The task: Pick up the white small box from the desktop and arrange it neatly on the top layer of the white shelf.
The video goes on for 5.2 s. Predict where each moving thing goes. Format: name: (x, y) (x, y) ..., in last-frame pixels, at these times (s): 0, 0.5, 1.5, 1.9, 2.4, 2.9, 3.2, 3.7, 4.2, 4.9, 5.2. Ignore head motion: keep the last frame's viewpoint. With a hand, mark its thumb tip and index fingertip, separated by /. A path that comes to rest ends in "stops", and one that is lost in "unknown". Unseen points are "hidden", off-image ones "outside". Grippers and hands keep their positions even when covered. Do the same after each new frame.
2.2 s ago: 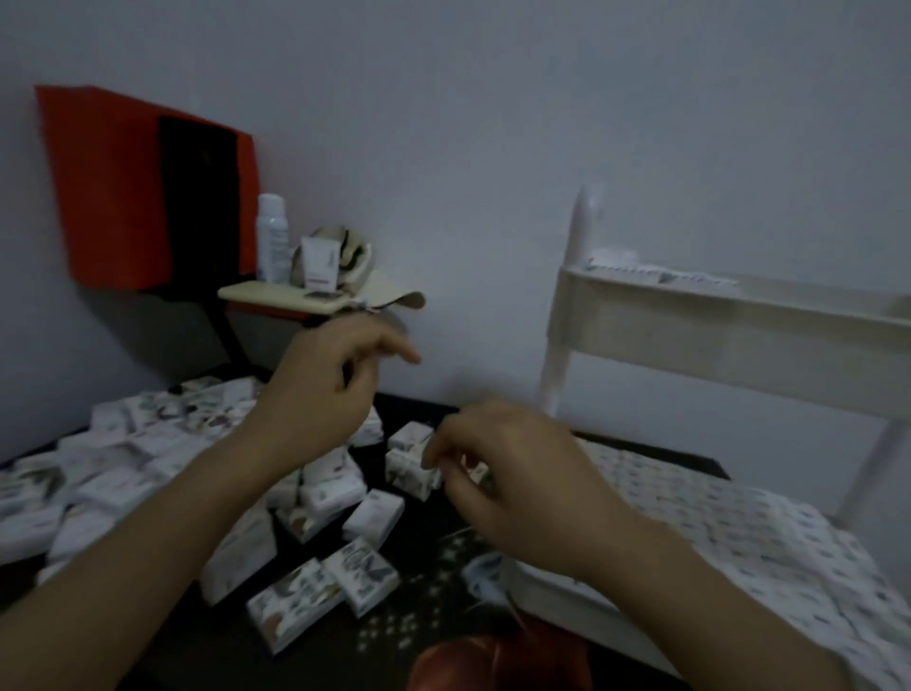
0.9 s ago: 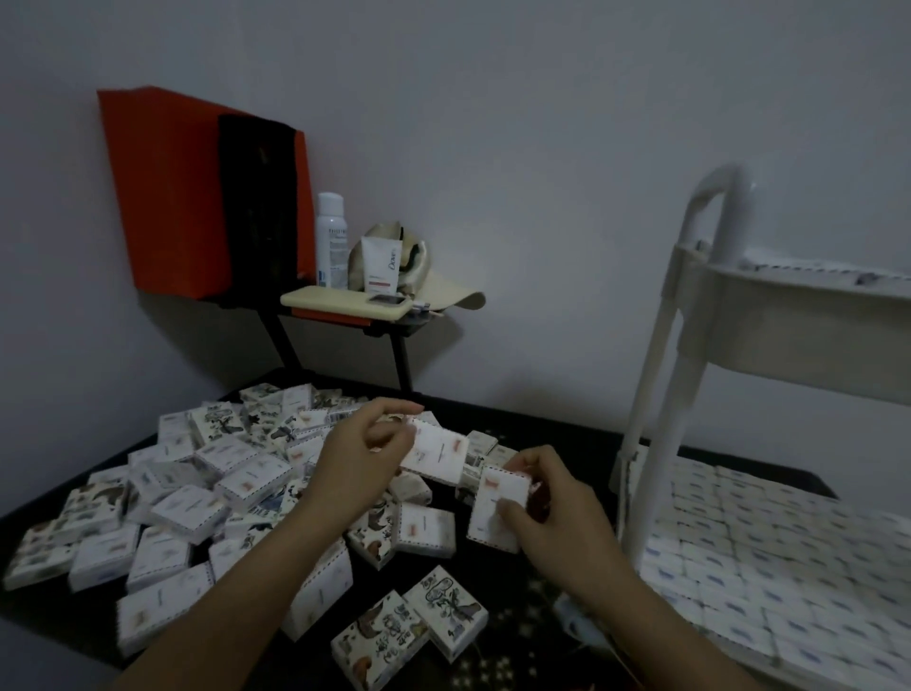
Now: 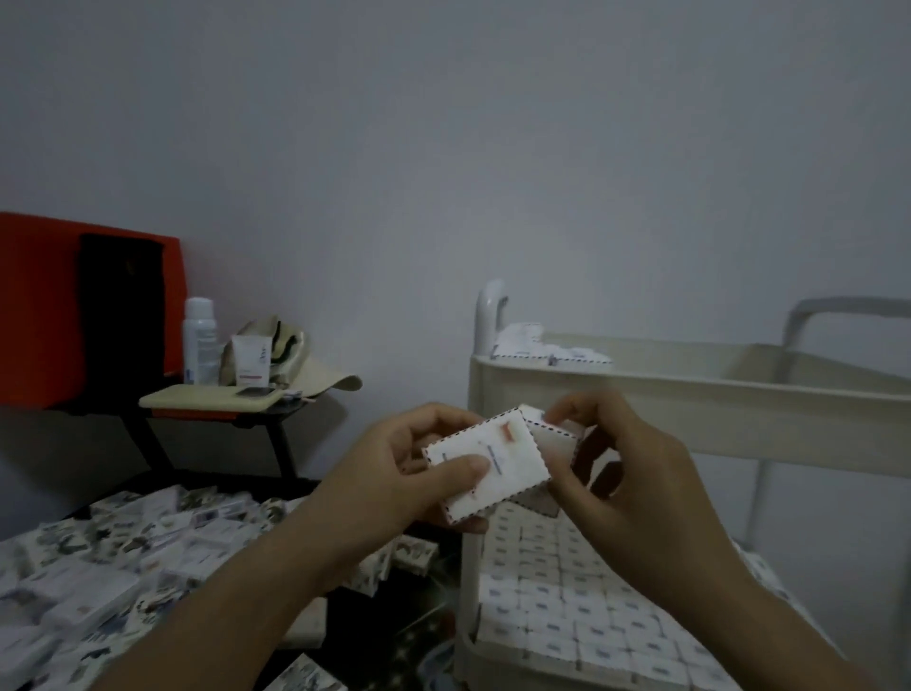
small white box with striped border: (487, 464) (532, 282) (565, 324) (561, 333) hidden hidden hidden hidden hidden hidden hidden
small white box with striped border: (548, 449) (596, 302) (569, 351) (566, 346) hidden hidden hidden hidden hidden hidden hidden
small white box with striped border: outside outside outside outside outside outside outside (209, 625) (399, 355) (579, 293) (567, 335)
small white box with striped border: (306, 624) (306, 624) (306, 624) (306, 624) (306, 624) (301, 618) (310, 622) (335, 571) (515, 423) (648, 289) (625, 278)
left hand: (480, 471)/(492, 435) (526, 275)/(534, 246) (569, 324)/(578, 300) (551, 301)/(571, 306) (235, 549)/(263, 525) outside/(147, 675) outside/(170, 672) (210, 628)/(219, 580) (381, 356)/(377, 307) (585, 284)/(603, 250) (570, 338)/(577, 319)
right hand: (533, 453)/(544, 427) (601, 279)/(608, 266) (578, 340)/(586, 346) (577, 281)/(577, 280) (335, 565)/(325, 562) (291, 622)/(297, 575) (289, 639)/(302, 601) (313, 581)/(324, 542) (503, 418)/(480, 354) (603, 298)/(636, 266) (602, 287)/(621, 281)

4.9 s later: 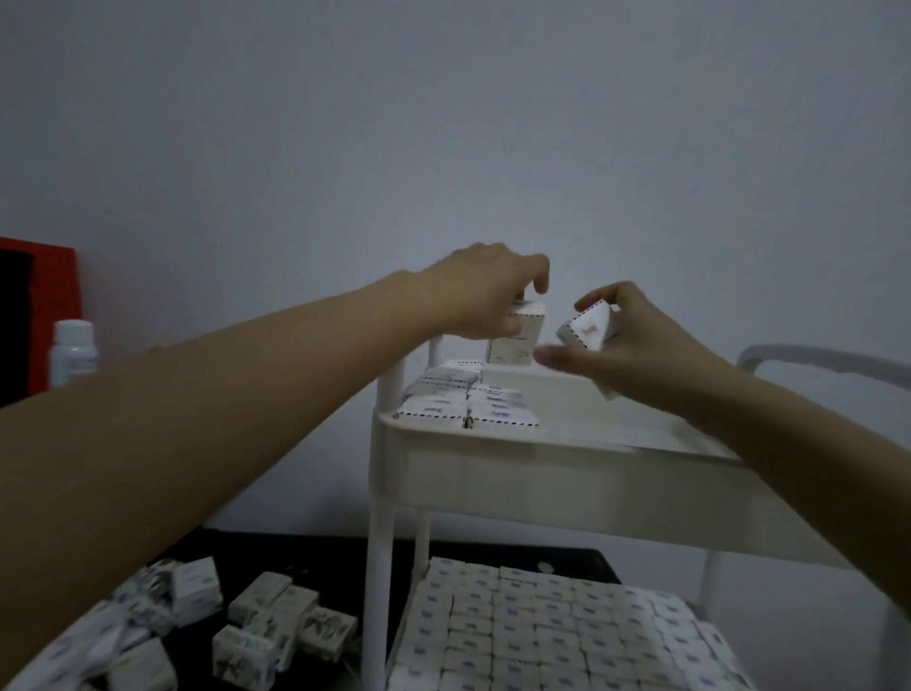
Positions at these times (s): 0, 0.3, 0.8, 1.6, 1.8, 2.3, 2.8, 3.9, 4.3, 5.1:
small white box with striped border: (515, 332) (502, 379) (489, 389) hidden hidden hidden hidden hidden hidden hidden
small white box with striped border: (588, 332) (567, 316) (536, 357) hidden hidden hidden hidden hidden hidden hidden
small white box with striped border: (142, 667) (142, 667) (142, 667) (142, 667) (142, 667) (142, 667) (142, 667) (166, 633) (260, 554) (461, 310)
small white box with striped border: (292, 610) (292, 610) (292, 610) (292, 610) (292, 610) (292, 614) (292, 618) (190, 563) (385, 413) (542, 318)
left hand: (521, 322)/(543, 285) (505, 383)/(514, 360) (476, 350)/(508, 378) (462, 318)/(507, 328) (265, 348)/(316, 338) outside (155, 663)/(138, 630) (187, 611)/(201, 580) (256, 527)/(272, 499) (474, 266)/(460, 274)
right hand: (535, 342)/(575, 305) (539, 327)/(562, 320) (516, 330)/(535, 326) (496, 349)/(499, 348) (396, 302)/(410, 322) (268, 572)/(263, 555) (287, 608)/(317, 603) (216, 540)/(223, 505) (411, 389)/(419, 353) (529, 308)/(531, 271)

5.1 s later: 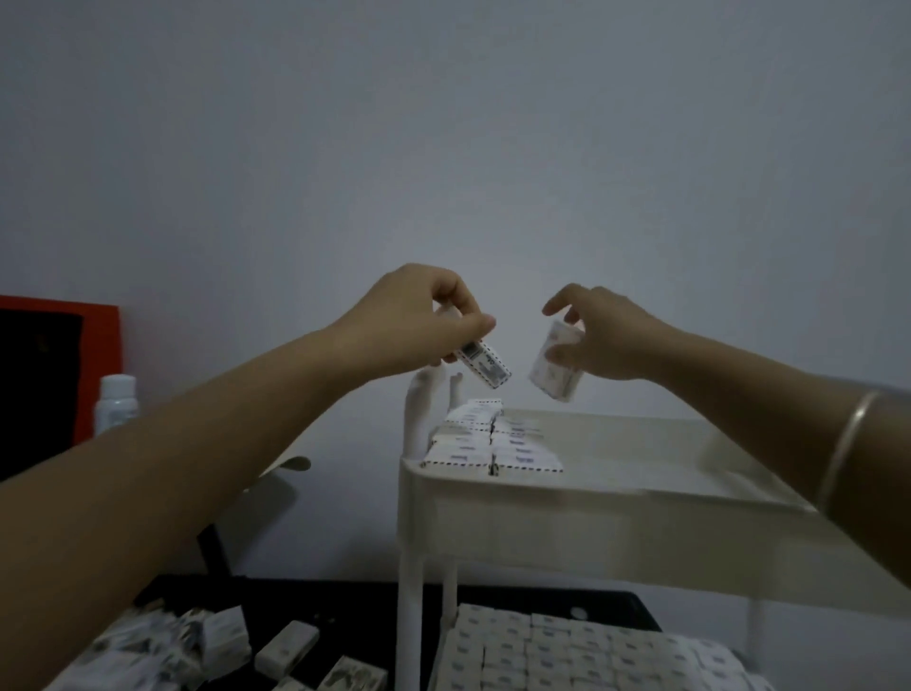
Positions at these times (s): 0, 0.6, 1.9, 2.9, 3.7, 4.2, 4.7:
small white box with striped border: (481, 359) (494, 343) hidden hidden hidden hidden hidden
small white box with striped border: (559, 359) (516, 407) hidden hidden hidden hidden hidden
small white box with striped border: hidden hidden hidden outside outside outside (287, 582)
small white box with striped border: hidden hidden hidden hidden (186, 666) (234, 654) (389, 475)
left hand: (491, 315)/(479, 323) (491, 332)/(502, 306) (518, 343)/(549, 348) outside outside outside (284, 606)/(310, 570)
right hand: (546, 349)/(546, 312) (514, 409)/(511, 392) (575, 401)/(538, 369) outside (178, 660)/(199, 634) (228, 645)/(235, 611) (375, 478)/(395, 416)

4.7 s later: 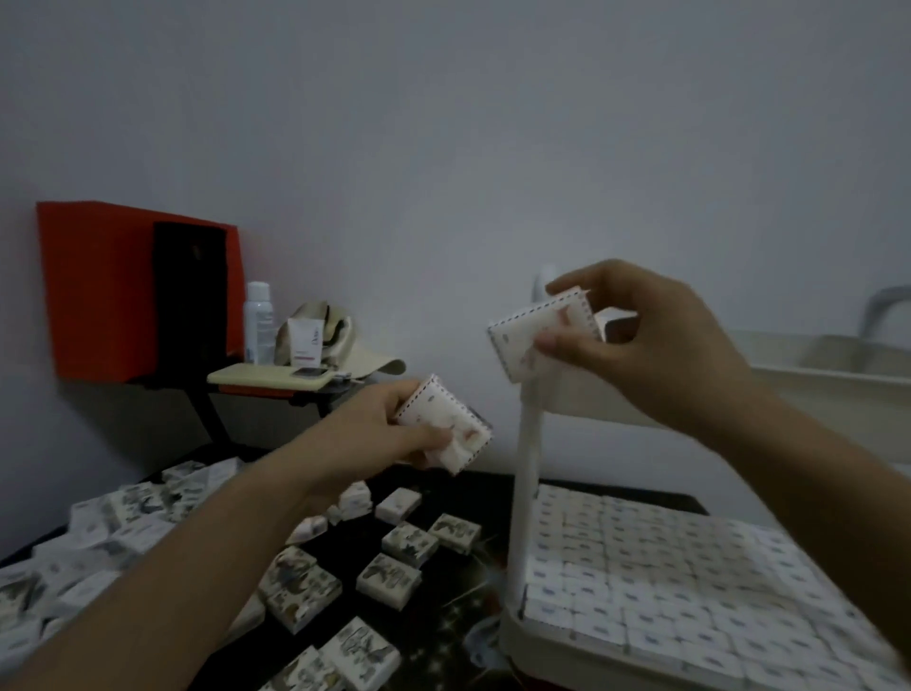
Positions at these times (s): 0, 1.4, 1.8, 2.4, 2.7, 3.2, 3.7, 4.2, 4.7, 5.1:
small white box with striped border: (444, 423) (591, 230) (614, 228) (623, 281) (632, 288) (637, 292) (651, 295) (634, 306) (611, 311) (611, 311)
small white box with striped border: (544, 335) (630, 303) (605, 318) hidden hidden hidden hidden hidden hidden hidden
left hand: (446, 438)/(461, 416) (608, 224)/(610, 224) (627, 215)/(620, 208) (613, 268)/(608, 284) (596, 277)/(585, 281) (619, 312)/(608, 317) (616, 308)/(607, 313) (619, 316)/(605, 316) (598, 273)/(598, 276) (619, 251)/(617, 262)
right hand: (536, 334)/(546, 291) (625, 304)/(614, 278) (613, 319)/(601, 303) (618, 292)/(616, 277) (618, 295)/(616, 305) (628, 308)/(650, 312) (654, 300)/(662, 298) (632, 323)/(628, 312) (651, 317)/(628, 311) (638, 324)/(618, 311)

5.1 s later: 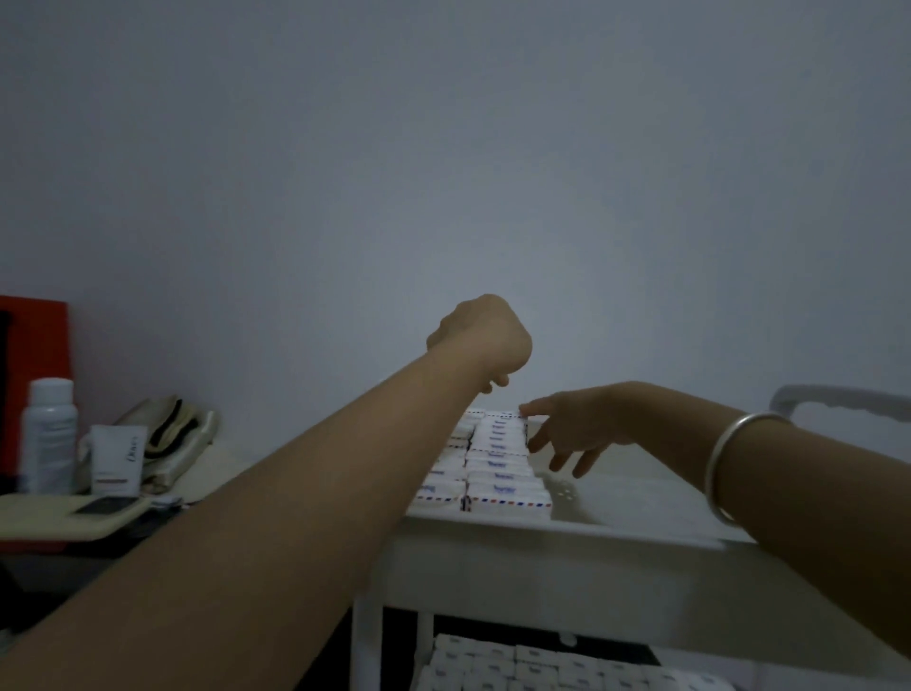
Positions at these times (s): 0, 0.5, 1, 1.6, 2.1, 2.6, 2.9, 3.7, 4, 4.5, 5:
small white box with striped border: hidden hidden outside outside outside outside (76, 673) (405, 382) (484, 358) (530, 400) (550, 412)
small white box with striped border: hidden hidden outside outside outside outside (105, 676) (664, 431) (630, 458) (621, 473) (607, 501)
left hand: (505, 344)/(505, 356) (329, 377)/(376, 393) outside outside outside outside outside/(53, 669) (419, 391)/(387, 299) (485, 356)/(510, 307) (528, 398)/(536, 357) (544, 408)/(568, 374)
right hand: (537, 426)/(518, 407) (362, 439)/(369, 418) outside outside/(71, 678) outside outside outside/(128, 677) (662, 454)/(655, 405) (620, 475)/(593, 430) (614, 479)/(602, 430) (603, 504)/(574, 478)

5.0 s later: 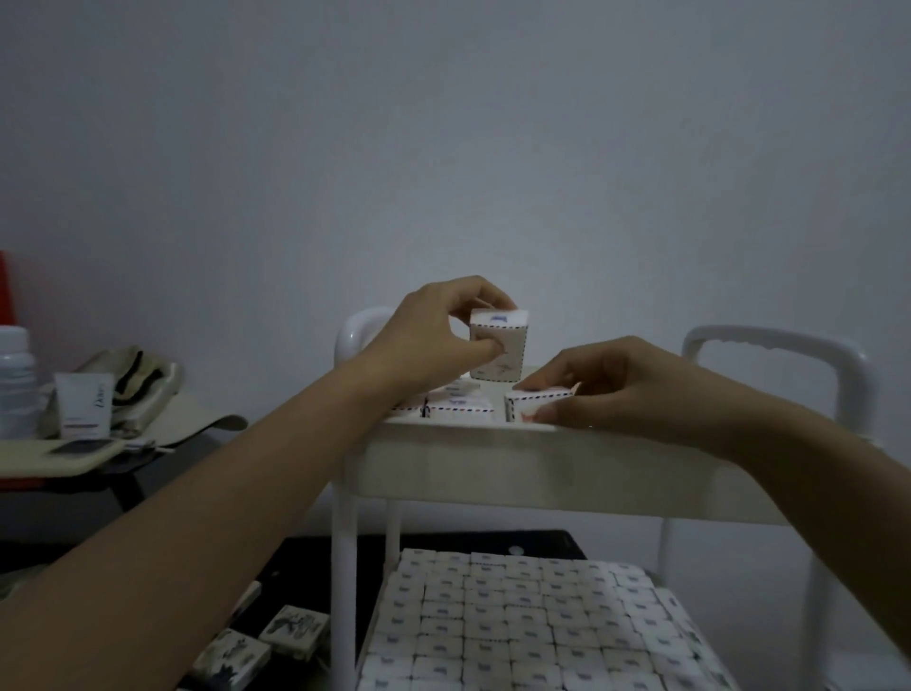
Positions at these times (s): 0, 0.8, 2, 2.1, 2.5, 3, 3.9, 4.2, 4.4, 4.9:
small white box with striped border: (498, 345) (520, 331) (521, 403) (513, 402) hidden hidden hidden hidden hidden hidden
small white box with striped border: hidden hidden hidden hidden hidden (54, 674) (69, 633) (84, 598) (127, 562) (355, 388)
small white box with striped border: (225, 602) (225, 602) (225, 602) (225, 602) (225, 602) (218, 605) (161, 600) (157, 603) (184, 580) (541, 301)
left hand: (494, 342)/(514, 312) (536, 285)/(518, 299) (529, 383)/(530, 397) (503, 365)/(524, 366) outside/(54, 569) outside/(19, 631) (15, 654)/(28, 601) (11, 641)/(37, 569) (58, 602)/(81, 501) (343, 394)/(364, 329)
right hand: (536, 409)/(515, 394) (550, 388)/(530, 393) (568, 340)/(560, 342) (549, 337)/(536, 329) (200, 582)/(163, 576) (227, 582)/(273, 567) (156, 589)/(181, 571) (133, 629)/(145, 540) (149, 596)/(170, 542) (537, 281)/(542, 220)

